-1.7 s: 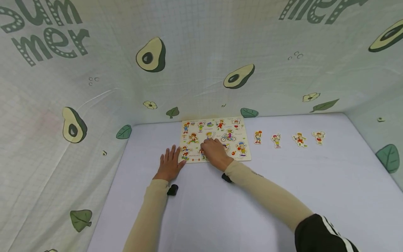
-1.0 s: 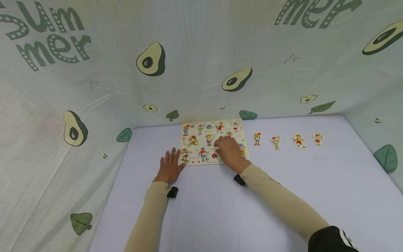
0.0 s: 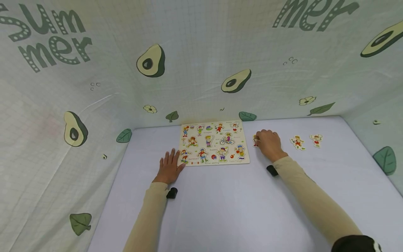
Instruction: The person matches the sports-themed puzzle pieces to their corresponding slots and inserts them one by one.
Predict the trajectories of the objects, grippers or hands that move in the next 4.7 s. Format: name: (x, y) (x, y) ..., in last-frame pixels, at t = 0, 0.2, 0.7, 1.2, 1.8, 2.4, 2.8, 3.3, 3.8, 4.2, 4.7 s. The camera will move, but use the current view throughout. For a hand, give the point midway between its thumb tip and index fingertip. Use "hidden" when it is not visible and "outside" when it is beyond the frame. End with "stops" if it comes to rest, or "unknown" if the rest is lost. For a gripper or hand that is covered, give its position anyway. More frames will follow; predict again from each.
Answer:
basketball player puzzle piece: (256, 140) (256, 140) (250, 138) (230, 136) (210, 134) (197, 132) (192, 131) (185, 131) (183, 131) (183, 131) (186, 130)
right hand: (259, 141) (259, 141) (252, 137) (231, 134) (210, 135) (197, 135) (192, 133) (187, 131) (185, 129) (184, 129) (189, 130)

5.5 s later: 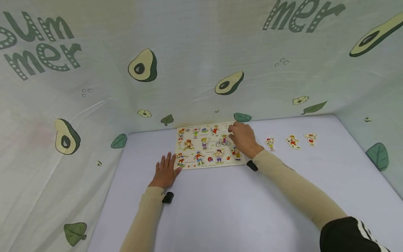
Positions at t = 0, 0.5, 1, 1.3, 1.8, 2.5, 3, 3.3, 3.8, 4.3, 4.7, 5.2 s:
green-shirted athlete puzzle piece: (270, 143) (270, 143) (270, 143) (270, 144) (269, 144) (260, 145) (242, 142) (232, 139) (216, 137) (203, 135) (198, 133) (195, 133)
right hand: (230, 135) (260, 139) (277, 145) (276, 146) (274, 144) (263, 144) (245, 141) (233, 139) (216, 137) (204, 134) (199, 133) (197, 132)

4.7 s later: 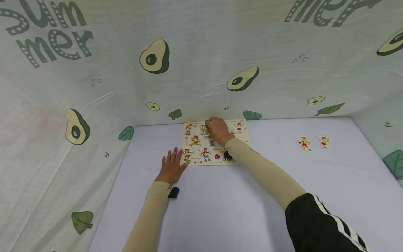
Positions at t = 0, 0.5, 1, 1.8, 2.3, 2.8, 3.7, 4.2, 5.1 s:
soccer player puzzle piece: (304, 143) (304, 143) (304, 143) (304, 143) (304, 143) (304, 143) (305, 143) (305, 142) (279, 140)
right hand: (208, 130) (206, 129) (203, 127) (219, 127) (252, 132) (288, 140) (311, 144) (313, 142) (285, 139)

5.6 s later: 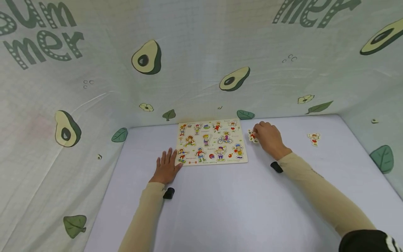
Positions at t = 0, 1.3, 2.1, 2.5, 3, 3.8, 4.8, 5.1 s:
soccer player puzzle piece: (254, 136) (218, 128) stops
right hand: (257, 134) (221, 125) (219, 124) (221, 125) (248, 130) (308, 138) (322, 139) (319, 140)

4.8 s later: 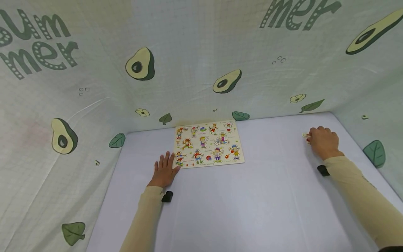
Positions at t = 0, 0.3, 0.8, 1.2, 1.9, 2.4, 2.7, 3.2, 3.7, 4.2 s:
red-skirted girl athlete puzzle piece: (307, 137) (304, 138) (287, 137) (269, 136) (245, 133) (234, 129) (230, 128) stops
right hand: (315, 137) (312, 138) (293, 135) (274, 135) (247, 132) (236, 128) (233, 126) (231, 125) (232, 126) (250, 132)

